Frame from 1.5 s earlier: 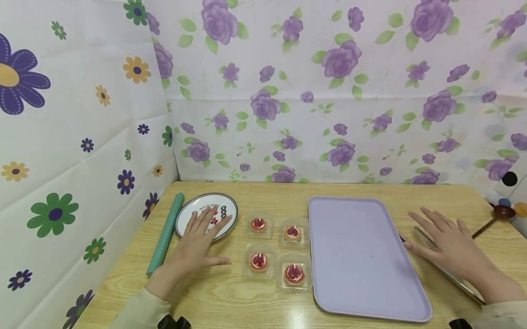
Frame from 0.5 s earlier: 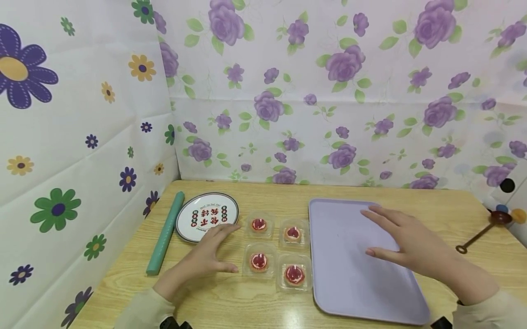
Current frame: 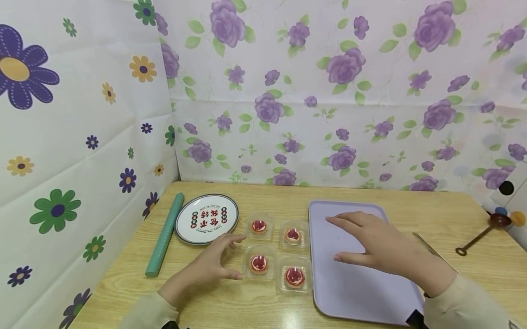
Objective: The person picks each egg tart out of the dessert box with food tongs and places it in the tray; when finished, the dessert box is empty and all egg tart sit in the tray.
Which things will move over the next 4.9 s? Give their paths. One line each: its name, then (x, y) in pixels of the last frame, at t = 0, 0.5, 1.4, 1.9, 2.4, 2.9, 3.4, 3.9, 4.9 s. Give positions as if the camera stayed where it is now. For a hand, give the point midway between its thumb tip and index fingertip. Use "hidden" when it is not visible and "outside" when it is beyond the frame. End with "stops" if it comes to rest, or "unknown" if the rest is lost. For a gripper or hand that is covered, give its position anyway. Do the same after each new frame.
clear plastic dessert box lid: (259, 263) (259, 263) (259, 263) (259, 262) (259, 262) (259, 261) (259, 254) (262, 247) (270, 258)
left hand: (242, 253) (245, 258) (248, 260) (249, 259) (248, 259) (249, 260) (248, 259) (248, 255) (263, 257)
right hand: (325, 235) (295, 242) (256, 255) (252, 256) (252, 258) (251, 255) (250, 247) (255, 242) (275, 253)

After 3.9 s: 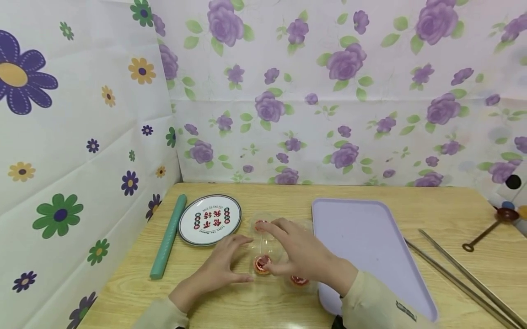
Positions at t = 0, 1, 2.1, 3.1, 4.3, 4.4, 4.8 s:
clear plastic dessert box lid: (265, 247) (274, 258) (274, 270) (261, 301) (261, 313) stops
left hand: (251, 256) (266, 257) (264, 267) (254, 294) (253, 306) (253, 305) (249, 291)
right hand: (258, 243) (278, 253) (280, 264) (271, 296) (270, 309) (271, 308) (272, 302)

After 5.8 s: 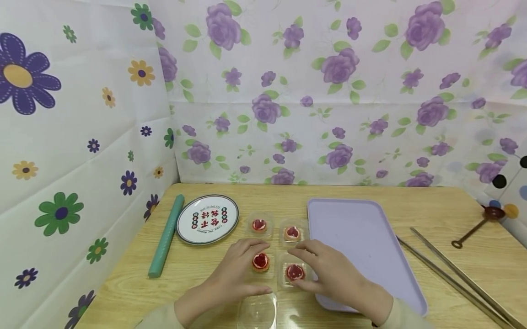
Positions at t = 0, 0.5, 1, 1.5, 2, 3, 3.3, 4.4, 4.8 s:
clear plastic dessert box lid: (294, 271) (294, 271) (294, 271) (295, 272) (295, 271) (299, 257) (300, 253) (304, 274) (304, 278)
left hand: (268, 264) (279, 264) (280, 263) (281, 266) (282, 266) (282, 263) (283, 262) (295, 272) (293, 275)
right hand: (286, 263) (288, 260) (285, 263) (283, 265) (283, 263) (290, 252) (295, 249) (308, 266) (310, 270)

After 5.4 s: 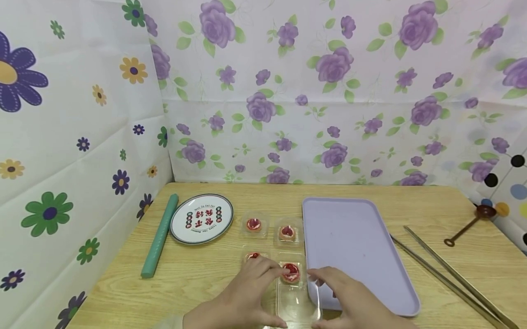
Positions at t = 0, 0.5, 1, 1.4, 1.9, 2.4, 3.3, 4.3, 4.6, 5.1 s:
clear plastic dessert box lid: (298, 298) (296, 311) (294, 314) (294, 313) (293, 308) stops
left hand: (285, 294) (284, 304) (280, 306) (281, 305) (276, 298) (264, 261) (241, 222) (243, 220) stops
right hand: (303, 292) (303, 307) (299, 309) (298, 307) (301, 296) (301, 266) (281, 220) (254, 209) (249, 214) (245, 219)

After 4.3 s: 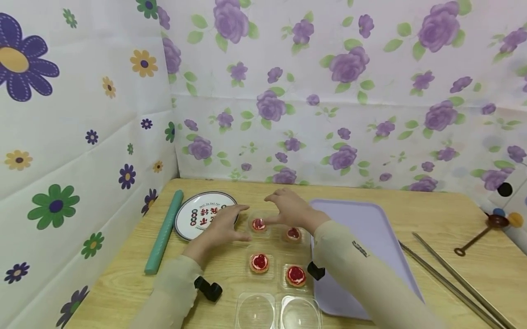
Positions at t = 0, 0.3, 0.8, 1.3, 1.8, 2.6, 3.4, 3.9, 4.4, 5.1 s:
clear plastic dessert box lid: (259, 224) (259, 224) (258, 224) (257, 223) (260, 214) (270, 195) (268, 201) stops
right hand: (261, 210) (255, 214) (251, 219) (251, 221) (254, 211) (270, 193) (273, 197) (273, 203) stops

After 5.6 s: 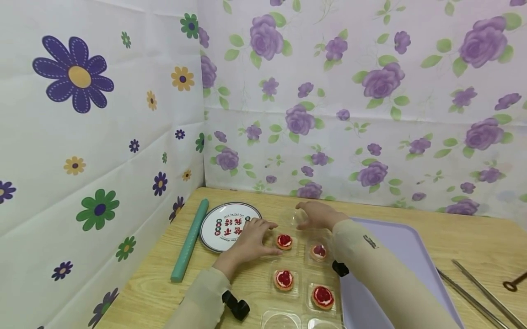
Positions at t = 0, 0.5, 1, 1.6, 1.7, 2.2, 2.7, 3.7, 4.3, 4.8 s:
clear plastic dessert box lid: (319, 250) (319, 250) (319, 250) (319, 250) (319, 250) (319, 249) (319, 248) (324, 230) (326, 210) (321, 214)
left hand: (277, 236) (278, 232) (289, 231) (301, 239) (302, 240) (306, 245) stops
right hand: (293, 216) (293, 209) (300, 211) (311, 239) (311, 241) (311, 245) (311, 246) (324, 228) (327, 207) (324, 208)

